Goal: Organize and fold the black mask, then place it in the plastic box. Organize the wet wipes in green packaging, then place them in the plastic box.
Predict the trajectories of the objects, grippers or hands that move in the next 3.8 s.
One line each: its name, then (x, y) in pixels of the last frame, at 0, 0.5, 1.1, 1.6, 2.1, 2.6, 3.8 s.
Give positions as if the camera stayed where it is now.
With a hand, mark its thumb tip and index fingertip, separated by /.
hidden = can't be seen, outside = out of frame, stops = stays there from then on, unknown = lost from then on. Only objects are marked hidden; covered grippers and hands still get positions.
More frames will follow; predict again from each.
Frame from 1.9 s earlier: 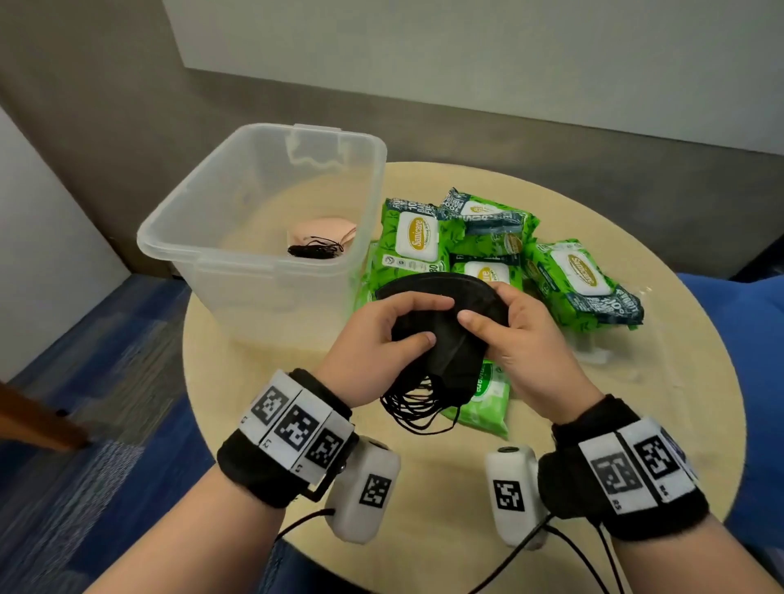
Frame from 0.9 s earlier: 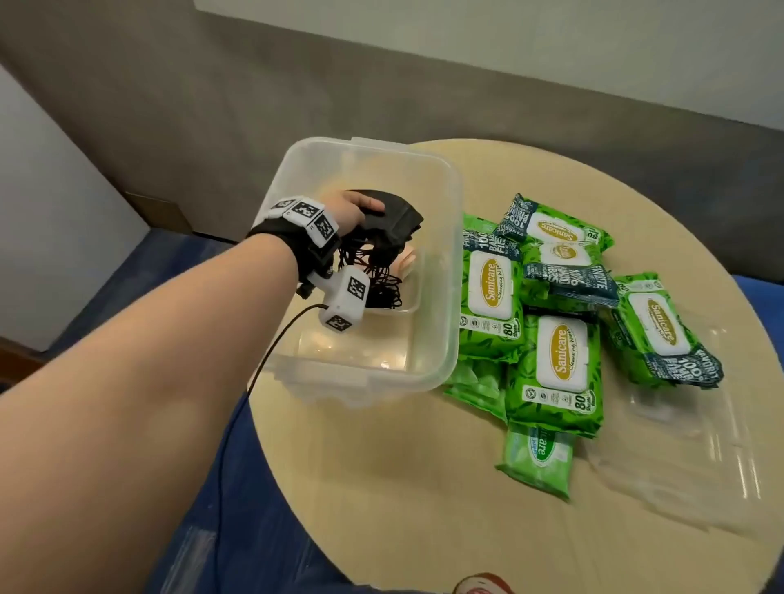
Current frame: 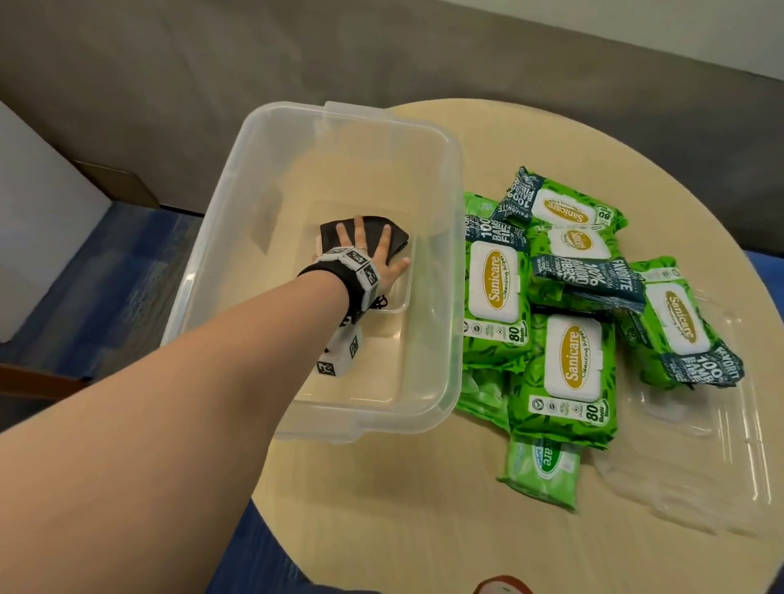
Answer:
large green wet wipes pack: (582, 267) (582, 267) (582, 267) (574, 265) (593, 260) outside (306, 352)
large green wet wipes pack: (495, 289) (495, 289) (495, 289) (506, 273) (524, 254) (663, 192) (95, 194)

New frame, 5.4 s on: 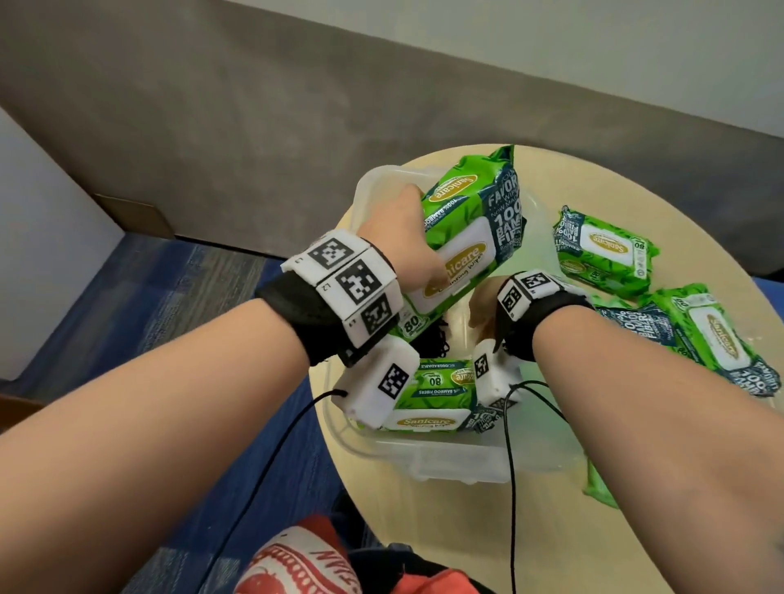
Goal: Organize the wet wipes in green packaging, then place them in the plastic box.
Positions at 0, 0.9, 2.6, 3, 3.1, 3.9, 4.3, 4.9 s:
stack of black masks: (431, 339) (431, 339) (624, 359) (614, 353) (653, 324) (644, 294) (649, 274) (649, 274)
large clear plastic box: (447, 331) (455, 351) (552, 389) (552, 389) (552, 389) (552, 389) (499, 377) (448, 340)
small clear plastic container: (442, 313) (442, 313) (645, 373) (636, 367) (666, 338) (651, 314) (659, 292) (659, 292)
large green wet wipes pack: (463, 242) (465, 201) (479, 369) (473, 385) (486, 388) (492, 383) stops
left hand: (450, 275)/(426, 217) (441, 232)/(417, 154) (481, 411)/(456, 336) (491, 410)/(473, 348) (494, 416)/(483, 337) (491, 407)/(507, 308) (501, 412)/(466, 362) (503, 400)/(467, 352)
right hand: (472, 330)/(472, 325) (546, 353)/(564, 363) (745, 438)/(750, 420) (726, 414)/(722, 393) (744, 399)/(736, 380) (712, 335)/(751, 335) (565, 378)/(566, 394) (603, 298)/(600, 322)

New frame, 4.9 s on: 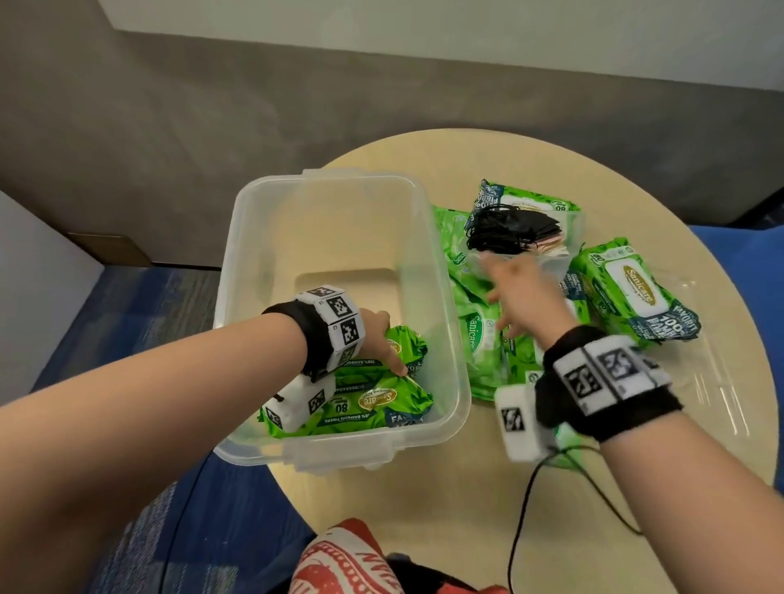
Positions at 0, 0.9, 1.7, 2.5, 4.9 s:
stack of black masks: (512, 228) (406, 253) (347, 355) (374, 369) (381, 358)
small clear plastic container: (524, 242) (418, 259) (356, 366) (376, 376) (367, 362)
large green wet wipes pack: (382, 355) (278, 360) stops
left hand: (405, 370)/(379, 330) (337, 293)/(323, 290) (319, 262)/(309, 285) (365, 361)/(411, 294) unknown
right hand: (476, 259)/(486, 283) (503, 287)/(508, 217) (447, 367)/(433, 297) (426, 379)/(430, 314) unknown

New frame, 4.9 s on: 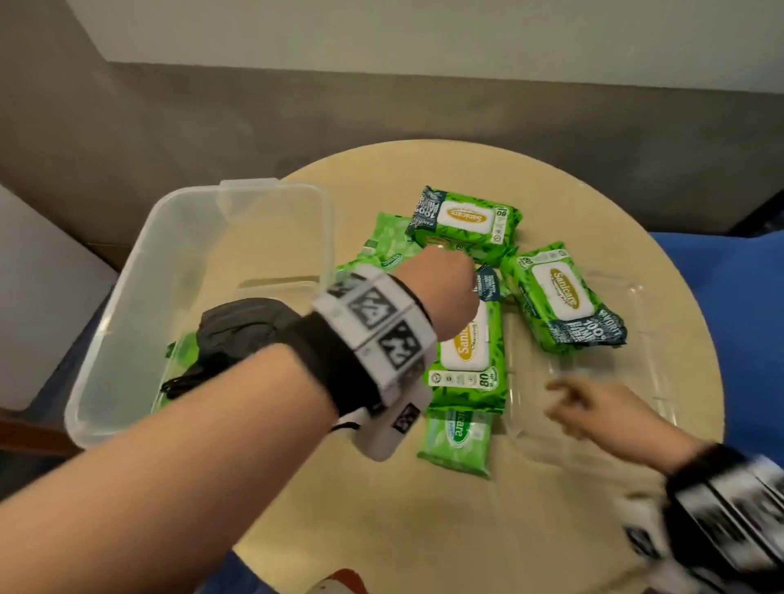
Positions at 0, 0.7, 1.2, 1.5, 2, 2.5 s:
large green wet wipes pack: (468, 343) (475, 330) (507, 282) (493, 272) (361, 214) (5, 79)
large green wet wipes pack: (562, 296) (562, 296) (565, 294) (556, 292) (560, 278) (220, 143)

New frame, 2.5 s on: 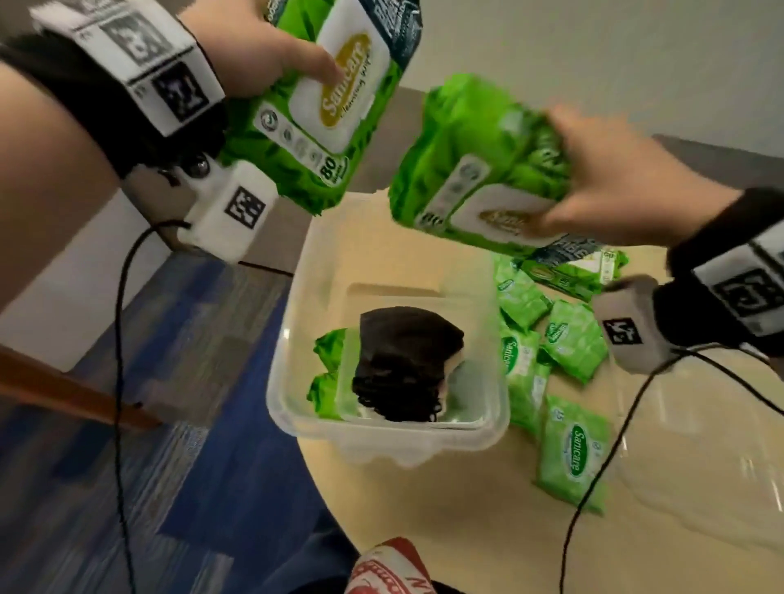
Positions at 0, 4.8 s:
large green wet wipes pack: (333, 92) (446, 275)
large green wet wipes pack: (490, 171) (414, 293)

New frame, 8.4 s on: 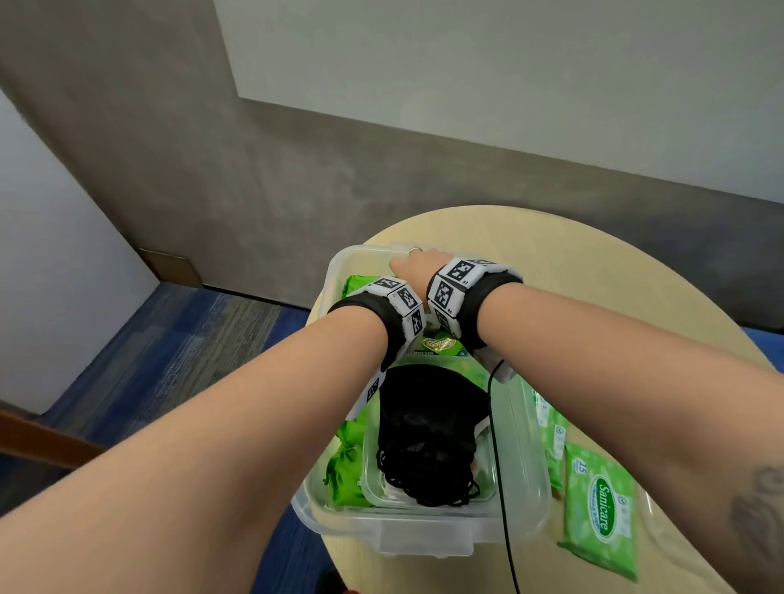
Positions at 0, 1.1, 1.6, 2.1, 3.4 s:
large green wet wipes pack: (368, 289) (409, 316) (418, 317) (429, 319) (430, 297)
right hand: (415, 305)/(404, 277) (433, 360)/(429, 320) unknown

